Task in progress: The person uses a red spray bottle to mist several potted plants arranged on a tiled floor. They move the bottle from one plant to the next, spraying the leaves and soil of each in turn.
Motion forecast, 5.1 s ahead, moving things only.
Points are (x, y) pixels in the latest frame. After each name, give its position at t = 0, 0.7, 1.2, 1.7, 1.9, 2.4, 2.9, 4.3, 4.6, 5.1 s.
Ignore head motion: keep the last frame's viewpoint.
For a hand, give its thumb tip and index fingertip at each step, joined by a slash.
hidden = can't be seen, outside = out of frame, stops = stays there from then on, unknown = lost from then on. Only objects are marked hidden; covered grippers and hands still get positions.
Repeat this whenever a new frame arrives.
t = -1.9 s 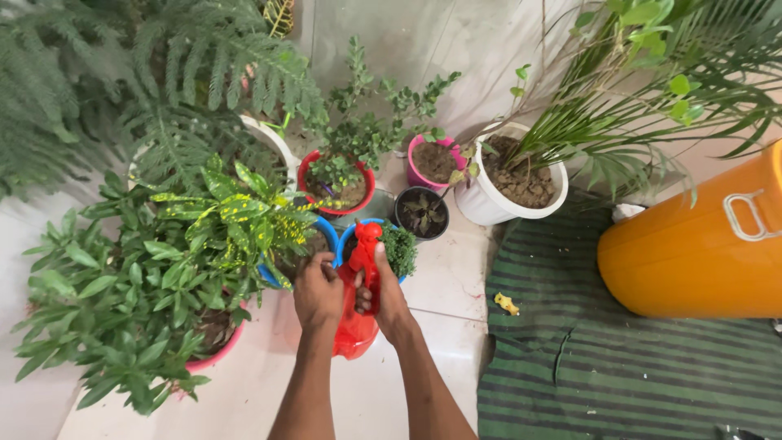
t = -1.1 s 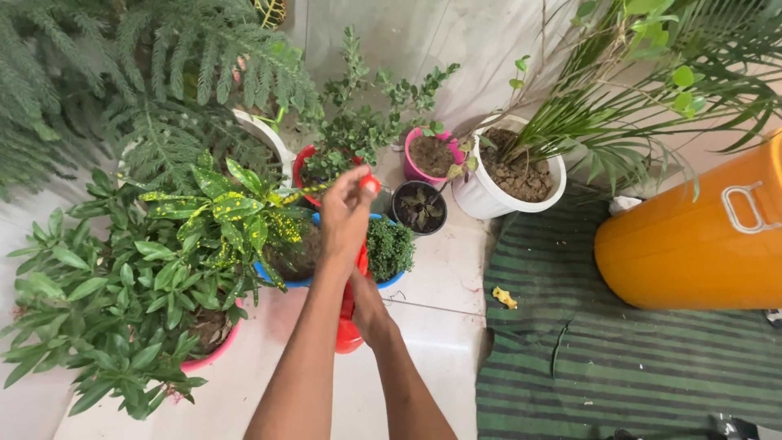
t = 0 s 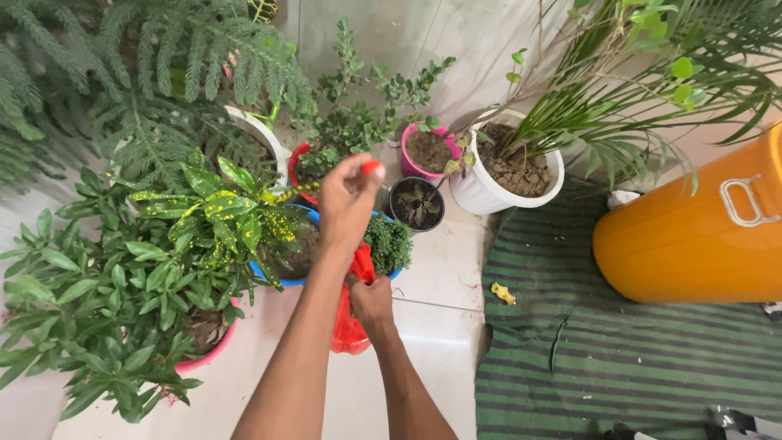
left hand: (380, 171)/(372, 158) (381, 238)/(376, 229) (377, 169)/(375, 162) (380, 225)/(378, 216) (381, 194)/(388, 169) (379, 241)/(376, 226) (394, 191)/(382, 182) (389, 176)/(382, 159) (391, 226)/(385, 210) (390, 224)/(382, 208)
right hand: (348, 275)/(349, 287) (365, 270)/(365, 281) (361, 274)/(361, 280) (371, 269)/(368, 282) (365, 274)/(362, 285) (364, 269)/(363, 286) (359, 276)/(359, 284) (355, 276)/(356, 288) (362, 269)/(364, 285) (362, 269)/(363, 286)

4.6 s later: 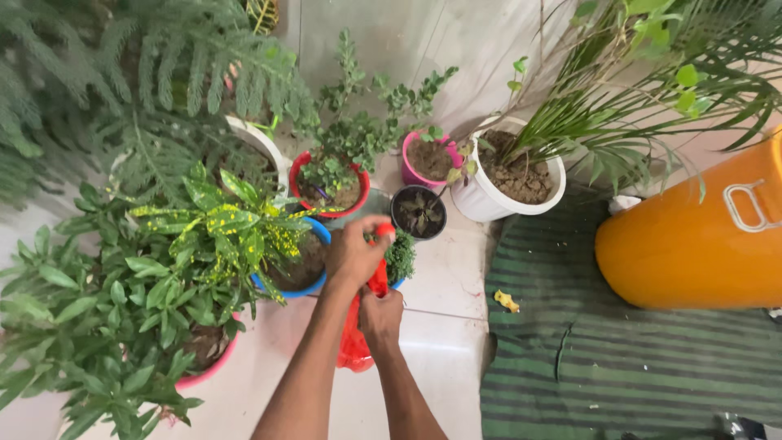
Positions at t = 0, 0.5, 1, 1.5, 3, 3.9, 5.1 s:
red spray bottle: (356, 320) (358, 322) (357, 316) (362, 323) (374, 295) (341, 297) (324, 313)
left hand: (391, 238)/(385, 221) (390, 235)/(382, 220) (391, 204)/(386, 195) (392, 253)/(384, 244) (358, 265)/(351, 270) (317, 259)/(293, 244) (308, 261)/(307, 242)
right hand: (363, 281)/(364, 297) (362, 281)/(364, 298) (362, 285)/(362, 299) (370, 284)/(368, 299) (429, 267)/(404, 287) (388, 254)/(370, 284) (348, 264)/(347, 302)

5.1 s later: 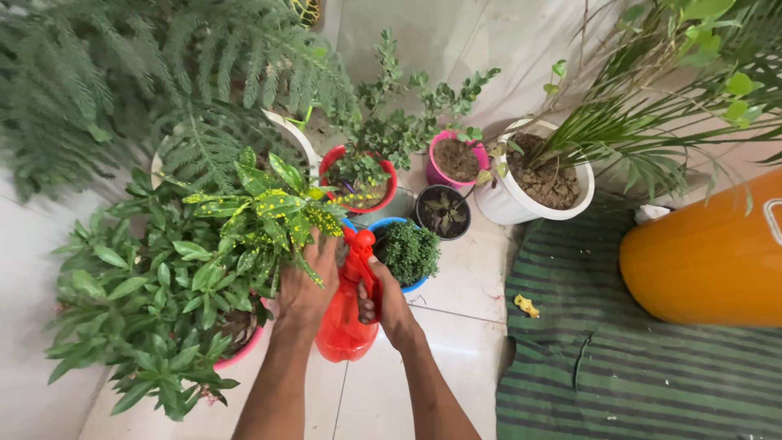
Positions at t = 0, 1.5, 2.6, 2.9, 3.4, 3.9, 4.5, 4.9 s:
red spray bottle: (347, 303) (326, 295) (344, 322) (346, 322) (348, 321) (343, 331) (326, 354) (322, 350)
left hand: (332, 252)/(331, 233) (290, 266)/(289, 251) (304, 235)/(289, 215) (310, 246)/(299, 211) (291, 239)/(288, 229) (283, 281)/(294, 269) (254, 320)/(259, 292) (220, 348)/(238, 294)
right hand: (372, 256)/(370, 294) (347, 244)/(350, 289) (349, 263)/(360, 302) (342, 272)/(353, 305) (336, 279)/(348, 309) (326, 286)/(339, 317) (302, 308)/(317, 333) (291, 314)/(318, 335)

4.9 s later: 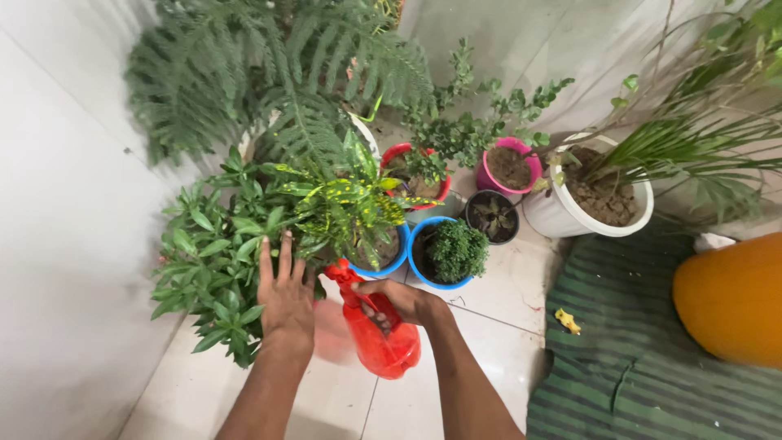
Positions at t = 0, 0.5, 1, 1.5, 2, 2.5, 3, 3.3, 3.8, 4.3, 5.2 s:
red spray bottle: (379, 325) (364, 328) (364, 330) (353, 319) (358, 317) (370, 317) (398, 306) (408, 302) (413, 297) (420, 285) (423, 285)
left hand: (293, 309)/(310, 265) (289, 285)/(304, 251) (275, 268)/(290, 230) (284, 261)/(291, 235) (299, 263)/(300, 239) (325, 273)/(341, 228) (346, 257)/(370, 217) (352, 258)/(379, 218) (363, 262)/(392, 219) (377, 264)/(414, 218) (441, 185)/(435, 179)
right hand: (354, 288)/(376, 311) (339, 281)/(365, 307) (334, 285)/(357, 309) (333, 279)/(345, 301) (335, 281)/(345, 302) (349, 277)/(355, 301) (388, 266)/(380, 288) (402, 265)/(390, 284) (405, 257)/(395, 279) (429, 239)/(417, 264) (437, 240)/(419, 267)

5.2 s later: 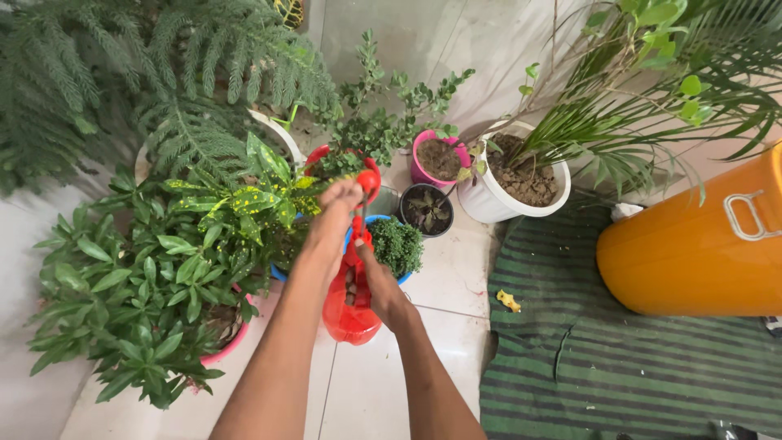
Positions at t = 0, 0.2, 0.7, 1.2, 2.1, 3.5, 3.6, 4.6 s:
left hand: (358, 185)/(354, 180) (343, 154)/(356, 162) (362, 221)/(359, 224) (359, 210)/(326, 207) (346, 153)/(347, 174) (375, 198)/(371, 185) (371, 214)/(367, 201) (357, 230)/(353, 219)
right hand: (361, 242)/(348, 272) (359, 242)/(350, 284) (382, 231)/(349, 258) (367, 231)/(345, 276) (332, 257)/(345, 284) (344, 269)/(348, 279) stops

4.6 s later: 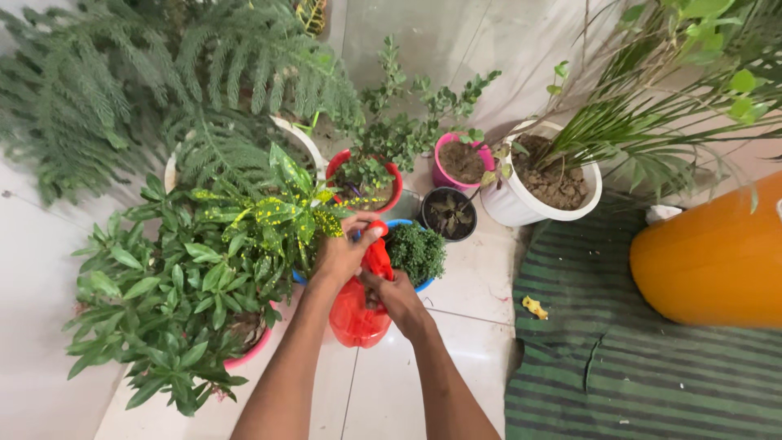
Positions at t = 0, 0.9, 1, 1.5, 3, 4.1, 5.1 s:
red spray bottle: (362, 299) (371, 302) (377, 305) (369, 301) (370, 295) (370, 306) (365, 300)
left hand: (378, 234)/(374, 223) (369, 232)/(377, 203) (368, 253)/(377, 219) (363, 217)/(375, 178) (369, 243)/(380, 216) (355, 237)/(368, 232) (360, 218)/(360, 212)

